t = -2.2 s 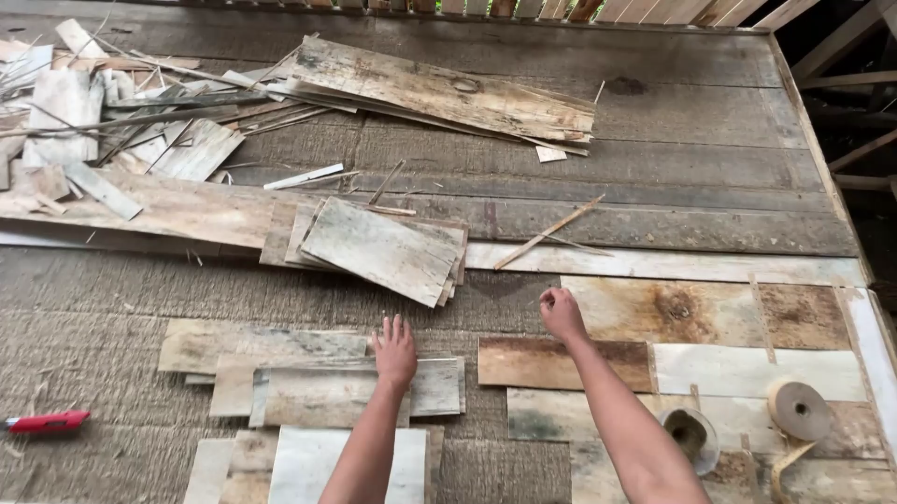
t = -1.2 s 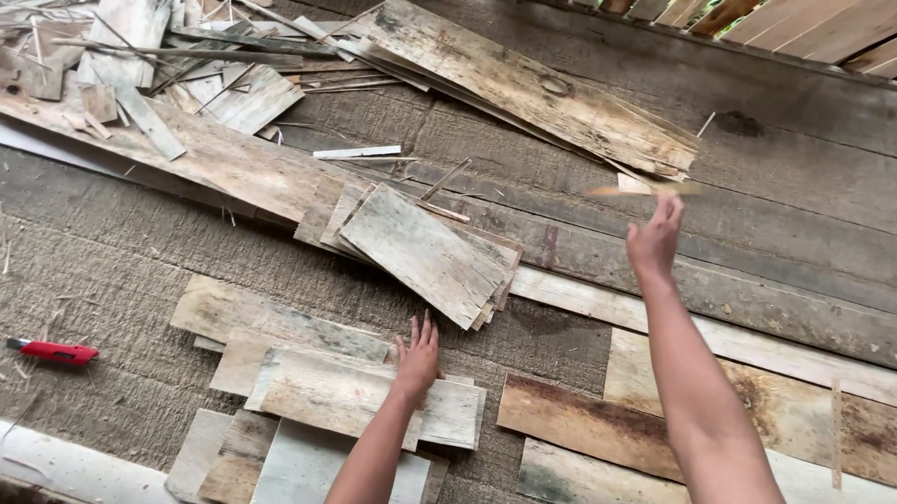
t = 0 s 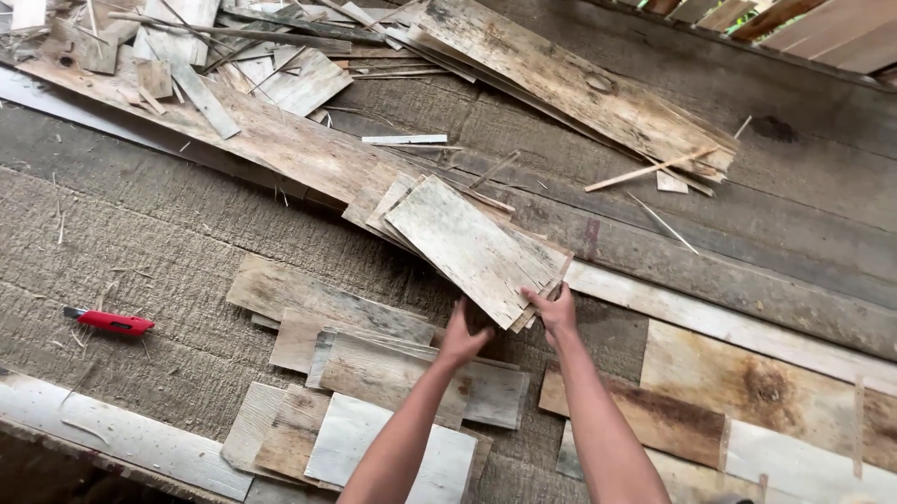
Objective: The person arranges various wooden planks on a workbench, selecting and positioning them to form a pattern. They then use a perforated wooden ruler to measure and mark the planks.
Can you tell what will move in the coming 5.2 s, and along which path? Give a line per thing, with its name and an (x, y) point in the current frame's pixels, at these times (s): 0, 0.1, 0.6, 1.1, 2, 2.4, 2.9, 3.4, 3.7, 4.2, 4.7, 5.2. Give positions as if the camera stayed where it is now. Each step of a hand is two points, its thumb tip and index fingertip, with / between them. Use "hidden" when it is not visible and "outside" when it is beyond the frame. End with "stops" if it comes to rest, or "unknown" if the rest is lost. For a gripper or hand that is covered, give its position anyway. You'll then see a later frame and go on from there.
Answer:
pale gray-green veneer plank: (469, 251) (469, 257) (475, 262) (480, 255) (490, 303) (524, 389) (528, 392) (537, 400) (540, 406) (533, 396) (536, 402) (537, 408)
stack of dark-streaked veneer planks: (378, 207) (380, 210) (382, 222) (405, 208) (448, 210) stops
left hand: (496, 336)/(466, 301) (474, 306)/(455, 295) (472, 305)/(455, 288) (473, 306)/(459, 287) (492, 328)/(463, 303) (487, 407)/(490, 360) (441, 370)/(443, 366) (441, 359)/(444, 349) (443, 355)/(453, 357) (428, 344)/(437, 348) (439, 350)/(447, 350) (457, 362)/(455, 343)
right hand: (529, 294)/(555, 286) (526, 301)/(550, 292) (522, 317)/(570, 296) (520, 322)/(544, 313) (530, 368)/(543, 351) (608, 384)/(602, 363) (612, 425)/(616, 414) (635, 430)/(635, 421) (634, 446)/(637, 440) (647, 442)/(637, 434) (638, 437)/(636, 427) (640, 452)/(631, 437)

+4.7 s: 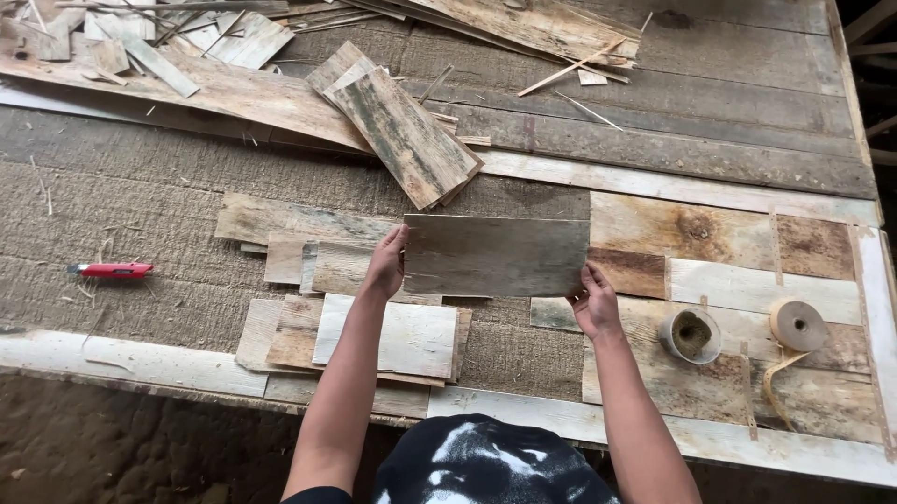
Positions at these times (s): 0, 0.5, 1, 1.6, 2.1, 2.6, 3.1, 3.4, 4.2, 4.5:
pale gray-green veneer plank: (496, 256) (502, 272) (517, 253) (536, 222) (539, 212) (540, 212) (561, 219) (573, 213) (569, 207) (565, 204)
left hand: (405, 223)/(413, 225) (427, 248)/(423, 235) (431, 225)/(434, 220) (469, 217)/(460, 197) (469, 223)/(466, 206) (469, 210)/(470, 205) (481, 178)/(480, 152) (492, 178)/(481, 154) (420, 157)/(386, 170) (417, 149)/(385, 160)
right hand: (583, 265)/(581, 259) (590, 284)/(583, 276) (611, 264)/(597, 262) (607, 237)/(612, 225) (606, 229)/(608, 223) (603, 225)/(615, 217) (626, 236)/(632, 231) (630, 240)/(638, 234) (624, 238)/(632, 229) (619, 235)/(628, 227)

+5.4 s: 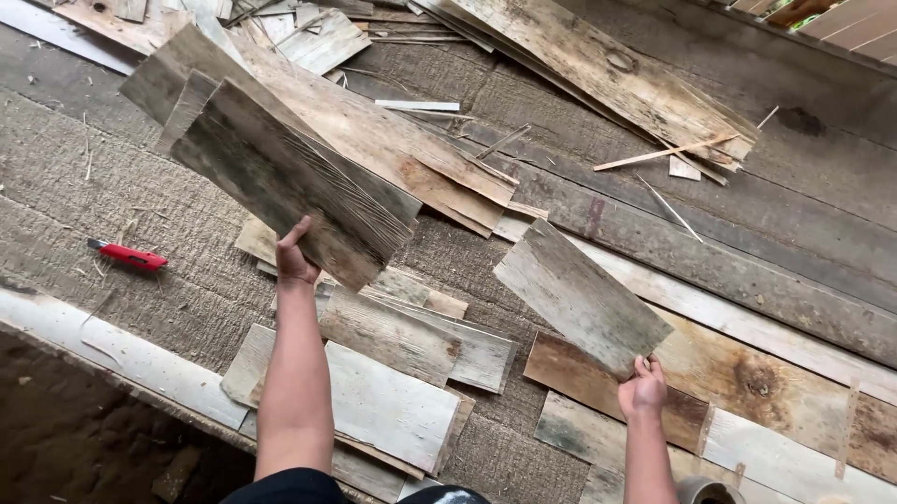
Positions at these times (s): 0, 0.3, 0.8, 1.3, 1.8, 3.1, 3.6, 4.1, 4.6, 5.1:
pale gray-green veneer plank: (582, 298) (580, 300) (567, 298) (554, 300) (577, 296) (562, 304) stops
stack of dark-streaked veneer planks: (285, 176) (334, 193) (268, 203) (280, 208) stops
left hand: (308, 218)/(308, 219) (331, 231)/(306, 213) (276, 237)/(242, 251) (462, 267)/(474, 251) (495, 261)/(498, 252) (494, 293)/(492, 271) (495, 293)/(492, 270) (538, 354)/(554, 324) (530, 381)/(554, 339) (527, 376)/(550, 340)
right hand: (635, 358)/(647, 351) (635, 359)/(648, 347) (629, 354)/(633, 346) (626, 351)/(640, 344) (655, 345)/(655, 341) (632, 350)/(632, 343) (633, 350)/(633, 342) (593, 371)/(608, 350) (576, 393)/(591, 352) (576, 392)/(593, 353)

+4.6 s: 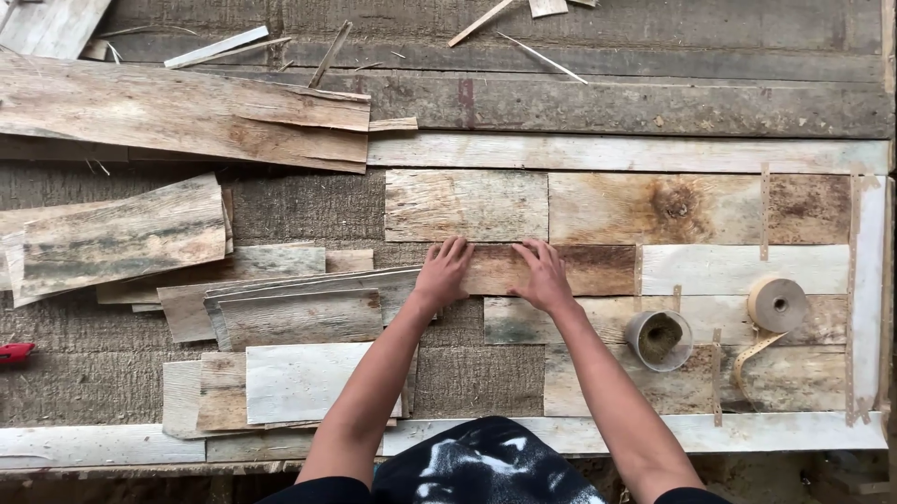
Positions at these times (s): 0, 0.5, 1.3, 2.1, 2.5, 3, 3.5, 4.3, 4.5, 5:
stack of narrow gray veneer planks: (301, 314) (301, 314) (301, 314) (301, 314) (301, 314) (301, 314) (301, 314) (264, 308) (257, 313) (257, 313)
left hand: (464, 300)/(471, 250) (461, 295)/(470, 252) (485, 341)/(494, 297) (483, 349)/(491, 299) (481, 347)/(493, 301) (467, 338)/(478, 304) (386, 294)/(385, 270) (333, 291)/(341, 271) (359, 325)/(353, 295) (377, 404)/(356, 359)
right hand: (510, 293)/(511, 248) (510, 291)/(513, 248) (504, 335)/(505, 298) (508, 342)/(506, 302) (504, 344)/(505, 306) (501, 351)/(504, 320) (498, 365)/(500, 342) (466, 369)/(468, 347) (439, 373)/(444, 356) (387, 385)/(397, 373)

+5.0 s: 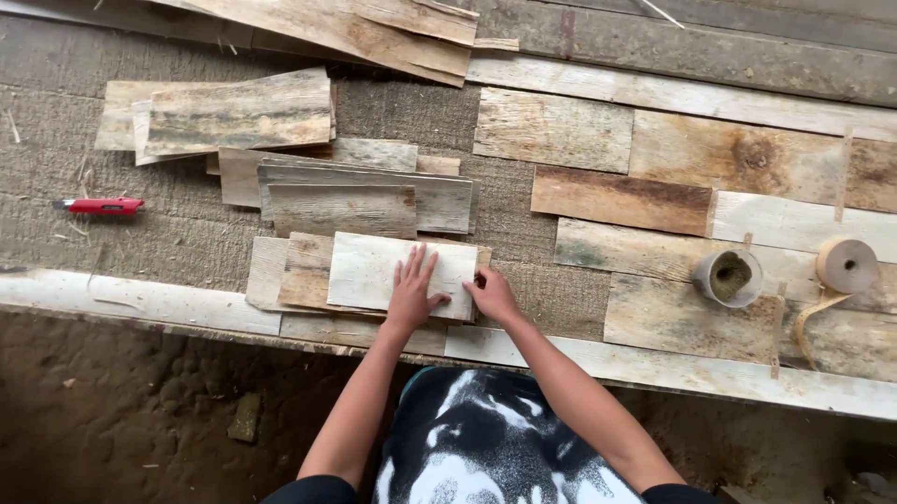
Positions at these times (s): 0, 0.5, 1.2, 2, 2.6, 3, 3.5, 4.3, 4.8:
white veneer plank: (401, 276) (492, 281) (562, 320) (590, 321) (579, 300) (577, 287) (564, 283) (576, 299) (559, 291)
stack of tan mottled veneer planks: (306, 272) (306, 272) (306, 272) (306, 272) (306, 272) (306, 272) (306, 272) (371, 277) (330, 270)
left hand: (451, 299)/(438, 253) (421, 252)/(425, 258) (491, 271)/(493, 273) (514, 289)/(512, 297) (509, 275)/(501, 269) (548, 290)/(521, 260) (509, 282)/(496, 274) (488, 288)/(477, 262) (446, 287)/(452, 264)
right hand: (462, 284)/(469, 278) (564, 283)/(559, 276) (635, 300)/(624, 300) (691, 288)/(644, 296) (657, 294)/(644, 288) (629, 303)/(622, 298) (628, 297)/(628, 295) (657, 303)/(653, 303) (635, 303)/(632, 303)

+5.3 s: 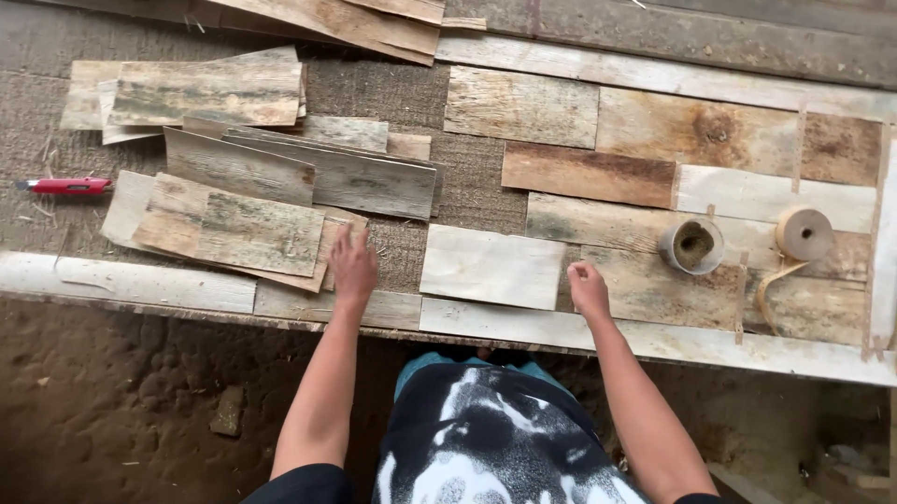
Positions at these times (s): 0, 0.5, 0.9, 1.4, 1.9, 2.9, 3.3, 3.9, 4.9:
white veneer plank: (492, 266) (491, 267) (489, 267) (493, 267) (508, 269) stops
left hand: (372, 248)/(370, 230) (436, 274)/(424, 252) (444, 270)/(424, 246) (441, 275)/(425, 255) (457, 272)/(443, 254) (463, 280)/(443, 251) (444, 270)/(441, 254) (471, 275)/(445, 249) (503, 298)/(499, 248)
right hand: (564, 266)/(569, 265) (553, 286)/(554, 275) (560, 283)/(560, 272) (556, 284)/(557, 272) (572, 284)/(575, 274) (565, 289)/(568, 275) (560, 287)/(567, 270) (531, 299)/(541, 263) (523, 301)/(532, 266)

